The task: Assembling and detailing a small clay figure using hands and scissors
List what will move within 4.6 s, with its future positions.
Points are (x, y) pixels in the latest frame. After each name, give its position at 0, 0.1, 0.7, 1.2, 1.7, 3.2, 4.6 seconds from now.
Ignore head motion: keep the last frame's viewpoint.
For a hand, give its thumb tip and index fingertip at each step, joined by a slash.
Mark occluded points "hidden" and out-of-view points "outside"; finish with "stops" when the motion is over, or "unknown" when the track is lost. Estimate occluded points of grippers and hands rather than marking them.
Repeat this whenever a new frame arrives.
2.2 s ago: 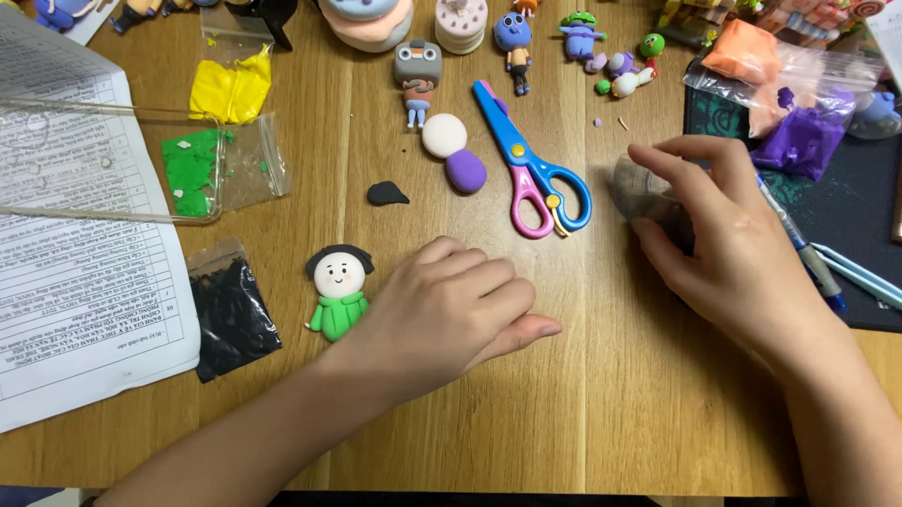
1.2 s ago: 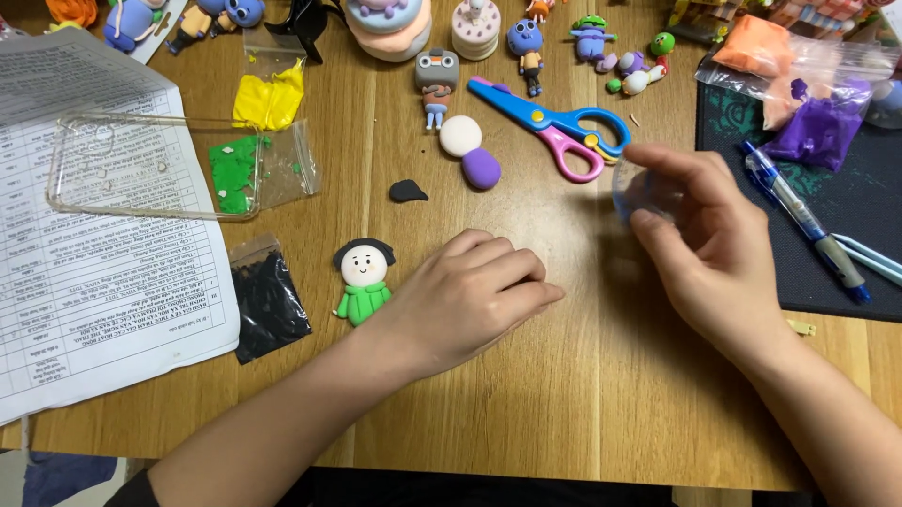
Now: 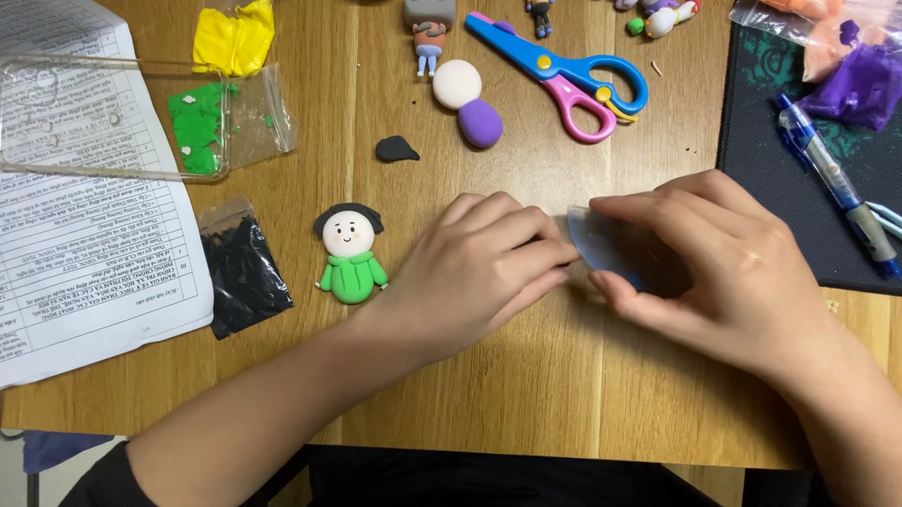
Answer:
clear blue protractor piece: (609, 246) (609, 241) (566, 275) (547, 276) (551, 280) (600, 378) (596, 323)
left hand: (565, 274)/(571, 251) (553, 291)/(574, 247) (414, 121)/(426, 121) (394, 131)/(391, 142) (341, 90)/(343, 100) (270, 265)/(287, 241) (303, 48)/(358, 101)
right hand: (596, 279)/(601, 212) (598, 276)/(600, 206) (547, 321)/(545, 244) (530, 320)/(540, 268) (528, 318)/(539, 273) (579, 381)/(570, 350) (563, 345)/(577, 292)

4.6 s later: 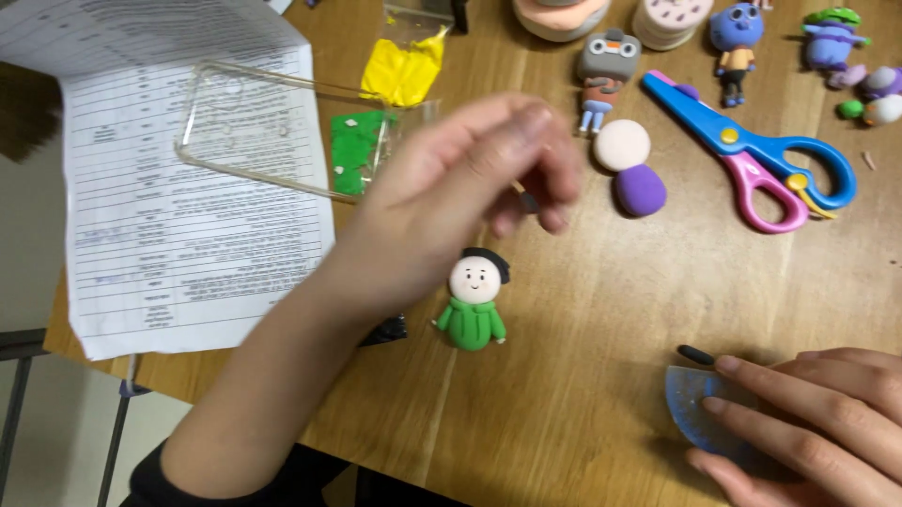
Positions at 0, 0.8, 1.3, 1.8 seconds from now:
clear blue protractor piece: (709, 415) (687, 374) (642, 330) (663, 328)
left hand: (537, 128)/(568, 181) (534, 138)/(549, 132) (494, 101)/(469, 94) (497, 107)/(486, 103)
right hand: (687, 449)/(719, 396) (682, 415)/(708, 369) (722, 401)/(739, 336) outside

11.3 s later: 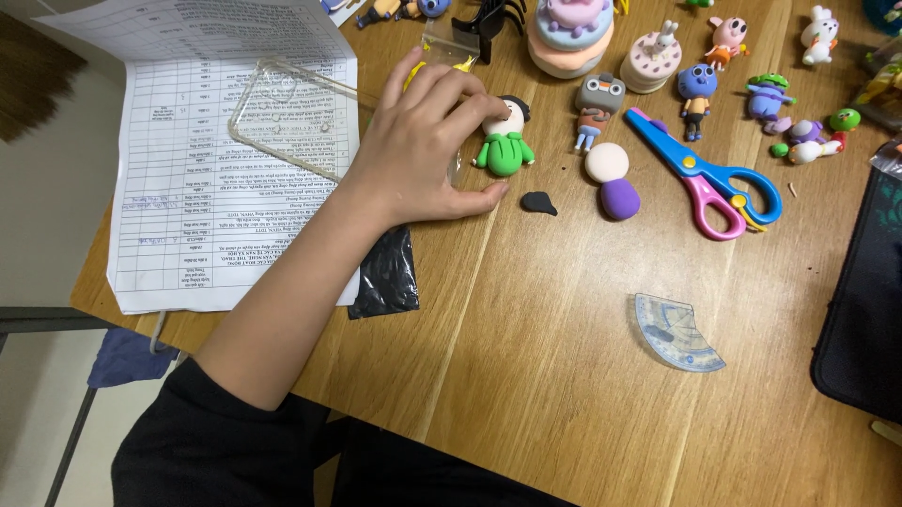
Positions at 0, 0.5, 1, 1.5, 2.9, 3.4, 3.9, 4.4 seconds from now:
clear blue protractor piece: (674, 337) (674, 337) (674, 337) (674, 326) (658, 298) (651, 355) (672, 358) (647, 354)
left hand: (504, 187)/(500, 117) (507, 186)/(500, 111) (502, 185)/(497, 96) (661, 323)/(654, 293) (611, 272)/(593, 248) (623, 286)/(603, 268) (595, 247)/(572, 236) (595, 253)/(587, 245)

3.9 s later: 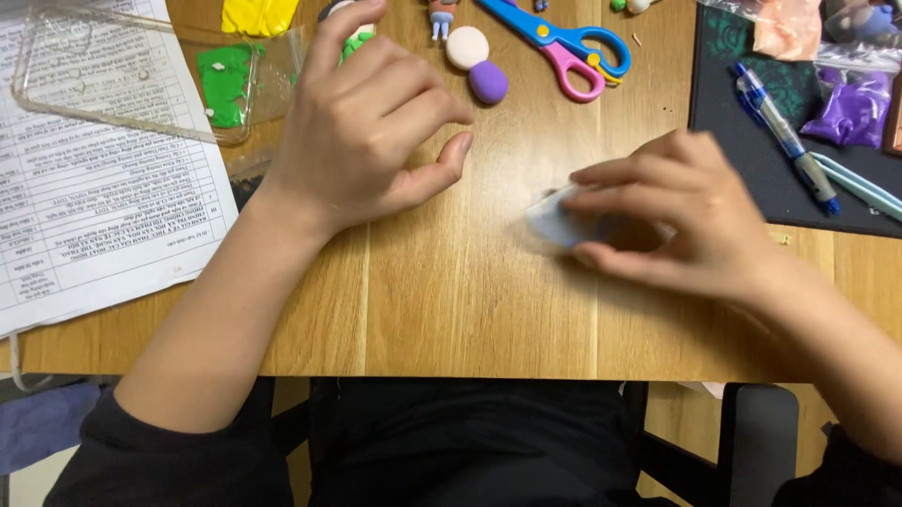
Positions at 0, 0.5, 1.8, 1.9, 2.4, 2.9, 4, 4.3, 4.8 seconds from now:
clear blue protractor piece: (567, 220) (546, 224) (548, 224) (538, 198) (534, 184) (546, 222) (524, 178) (536, 212) (528, 188)
left hand: (464, 122)/(440, 117) (465, 127)/(456, 121) (491, 150)/(468, 146) (494, 152)/(471, 147) (485, 147)/(470, 148) (492, 155)/(471, 154) (477, 204)/(421, 220) stops
right hand: (582, 260)/(569, 207) (560, 256)/(544, 207) (558, 251)/(557, 190) (547, 221)/(546, 161) (547, 203)/(543, 147) (563, 242)/(547, 188) (543, 199)/(526, 144) (555, 234)/(534, 179) (542, 207)/(530, 154)

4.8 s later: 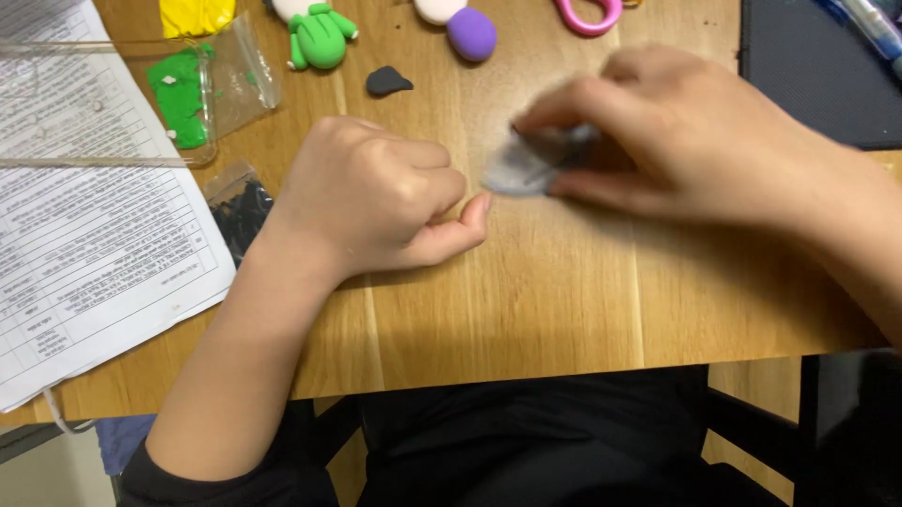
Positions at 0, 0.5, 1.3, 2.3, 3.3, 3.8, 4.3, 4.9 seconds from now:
clear blue protractor piece: (536, 163) (536, 162) (565, 178) (543, 169) hidden hidden (658, 85) (558, 220)
small black clay roll: hidden hidden hidden hidden (558, 199) (595, 191) (572, 201) hidden
left hand: (479, 191)/(415, 216) (476, 186)/(406, 206) (466, 170)/(395, 199) (460, 170)/(393, 199) (470, 189)/(501, 142) (522, 283)/(587, 188) (529, 281)/(565, 173) (496, 226)/(485, 130)
right hand: (555, 186)/(532, 124) (556, 183)/(539, 123) (575, 209)/(580, 136) (562, 204)/(544, 133) unknown

